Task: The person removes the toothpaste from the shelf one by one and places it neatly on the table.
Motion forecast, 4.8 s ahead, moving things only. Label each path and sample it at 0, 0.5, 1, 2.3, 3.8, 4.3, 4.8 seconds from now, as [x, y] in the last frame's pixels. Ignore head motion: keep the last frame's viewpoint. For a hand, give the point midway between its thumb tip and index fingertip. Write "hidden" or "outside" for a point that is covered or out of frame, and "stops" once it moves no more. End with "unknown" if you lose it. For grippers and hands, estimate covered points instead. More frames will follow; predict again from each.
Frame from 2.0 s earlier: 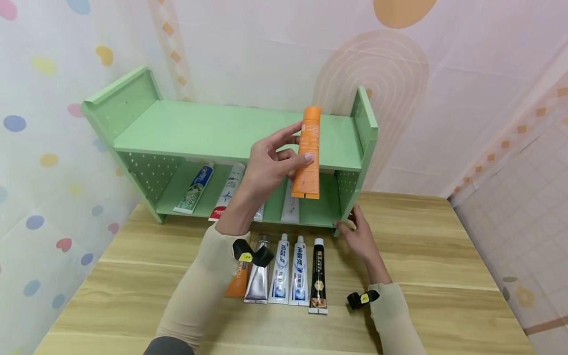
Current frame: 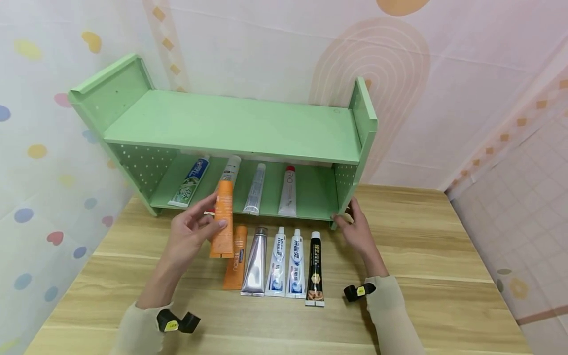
orange toothpaste tube: [224, 220] [211, 236] [209, 254] [218, 257] stops
left hand: [210, 207] [200, 223] [200, 239] [211, 243] [196, 221] [184, 198] [169, 182]

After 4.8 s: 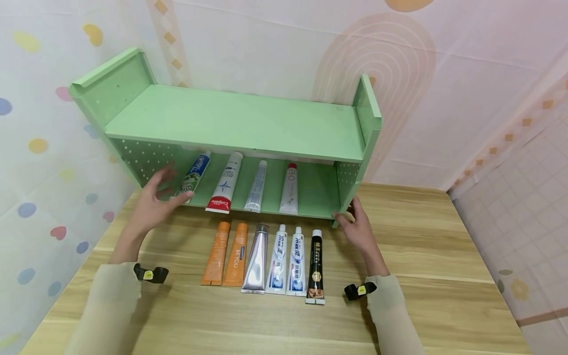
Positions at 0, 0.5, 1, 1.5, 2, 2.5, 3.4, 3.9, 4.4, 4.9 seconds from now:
blue and green Crest toothpaste tube: [193, 177] [193, 177] [193, 177] [195, 178] [193, 180] [191, 185] [180, 208] [179, 228] [183, 245] [190, 248]
left hand: [171, 178] [172, 169] [179, 172] [185, 175] [183, 177] [182, 182] [169, 203] [168, 223] [171, 239] [180, 242]

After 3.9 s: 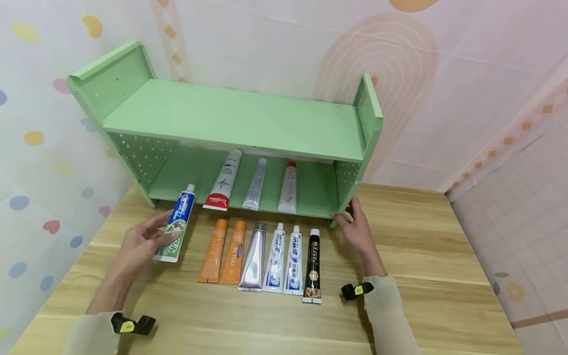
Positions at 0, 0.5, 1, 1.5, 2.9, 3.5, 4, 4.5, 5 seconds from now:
blue and green Crest toothpaste tube: [177, 225] [180, 242] [188, 245] [195, 247] stops
left hand: [165, 219] [168, 236] [177, 239] [185, 239] [181, 232] [179, 202] [182, 188] [191, 175] [200, 170]

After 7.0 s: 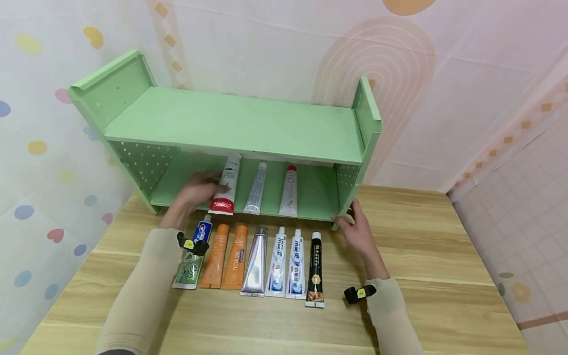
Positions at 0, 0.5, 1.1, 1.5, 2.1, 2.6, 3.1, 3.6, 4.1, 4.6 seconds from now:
white and red Colgate toothpaste tube: [227, 184] [224, 189] [215, 197] [203, 203] [179, 221] [165, 236] [161, 248] [165, 251] [170, 251] [173, 253]
left hand: [215, 181] [210, 186] [201, 194] [189, 200] [166, 216] [154, 230] [151, 241] [156, 243] [161, 245] [163, 246]

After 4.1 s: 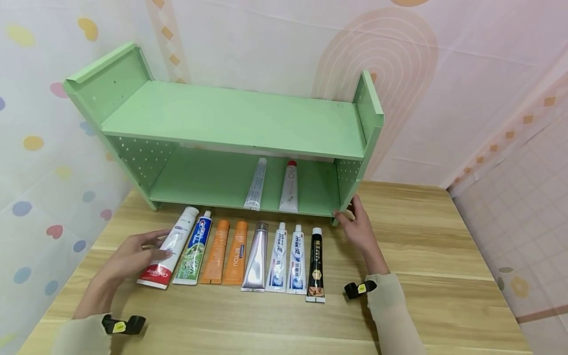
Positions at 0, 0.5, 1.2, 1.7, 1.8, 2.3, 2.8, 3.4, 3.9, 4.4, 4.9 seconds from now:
left hand: [160, 242] [162, 243] [159, 235] [157, 216] [157, 214] [174, 202] [194, 190] [211, 174] [226, 172] [241, 174] [245, 181]

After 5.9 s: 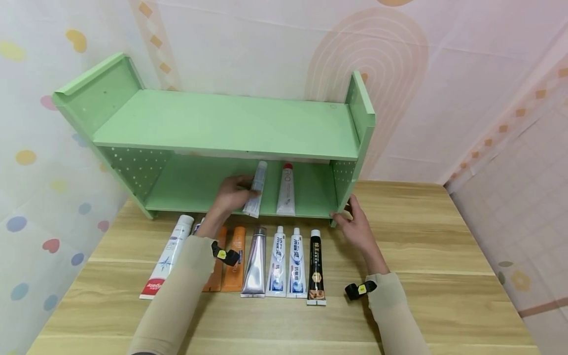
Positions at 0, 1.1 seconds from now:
pale silver toothpaste tube with white cap: [257, 189] [244, 197]
left hand: [244, 186] [233, 190]

